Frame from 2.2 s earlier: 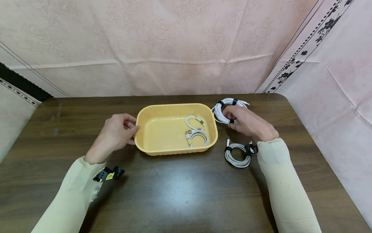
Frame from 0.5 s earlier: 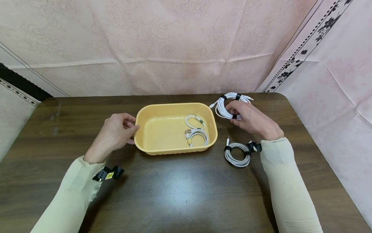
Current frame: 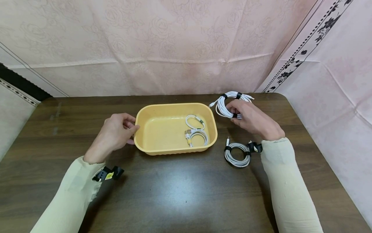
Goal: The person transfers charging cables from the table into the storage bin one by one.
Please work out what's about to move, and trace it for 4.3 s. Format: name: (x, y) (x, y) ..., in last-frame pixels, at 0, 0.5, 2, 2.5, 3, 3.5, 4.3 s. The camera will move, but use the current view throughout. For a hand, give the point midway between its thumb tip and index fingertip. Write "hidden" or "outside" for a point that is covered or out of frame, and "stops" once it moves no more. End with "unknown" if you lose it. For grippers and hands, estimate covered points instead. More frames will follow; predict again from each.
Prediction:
large white coiled cable with three black straps: (232, 105) (234, 103) (234, 100) (233, 100) (231, 100) (228, 101) (225, 101)
right hand: (228, 116) (229, 114) (228, 111) (227, 111) (225, 111) (221, 111) (218, 112)

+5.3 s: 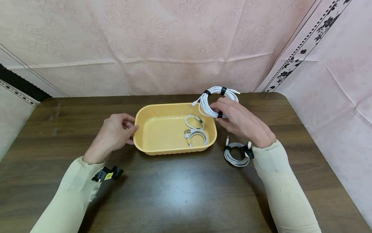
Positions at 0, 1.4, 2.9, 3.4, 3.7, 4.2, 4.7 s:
large white coiled cable with three black straps: (219, 102) (209, 105) (198, 106) (192, 107) (188, 111) (185, 113) (182, 115)
right hand: (212, 114) (205, 119) (193, 121) (189, 123) (185, 126) (183, 128) (180, 130)

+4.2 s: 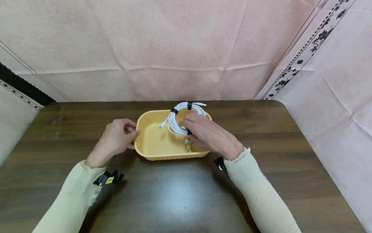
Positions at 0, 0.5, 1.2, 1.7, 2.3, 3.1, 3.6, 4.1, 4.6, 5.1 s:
large white coiled cable with three black straps: (186, 118) (183, 121) (178, 124) (175, 127) (172, 129) (167, 131) (165, 132) stops
right hand: (183, 133) (181, 135) (176, 136) (173, 139) (170, 140) (165, 144) (165, 146) stops

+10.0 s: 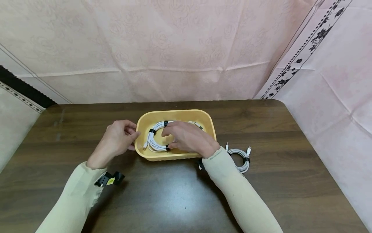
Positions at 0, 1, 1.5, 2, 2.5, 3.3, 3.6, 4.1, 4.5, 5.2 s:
right hand: (165, 144) (168, 142) (168, 142) (171, 141) (174, 141) (179, 140) (180, 140) (182, 139) (184, 139) (188, 140)

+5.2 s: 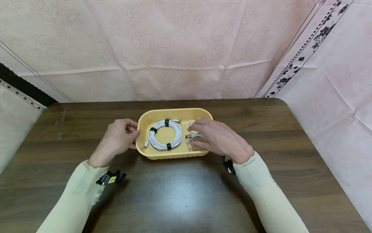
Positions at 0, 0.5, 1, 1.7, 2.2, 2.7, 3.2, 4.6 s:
right hand: (189, 139) (191, 139) (194, 138) (198, 138) (202, 138) (205, 140) (207, 140) (214, 143)

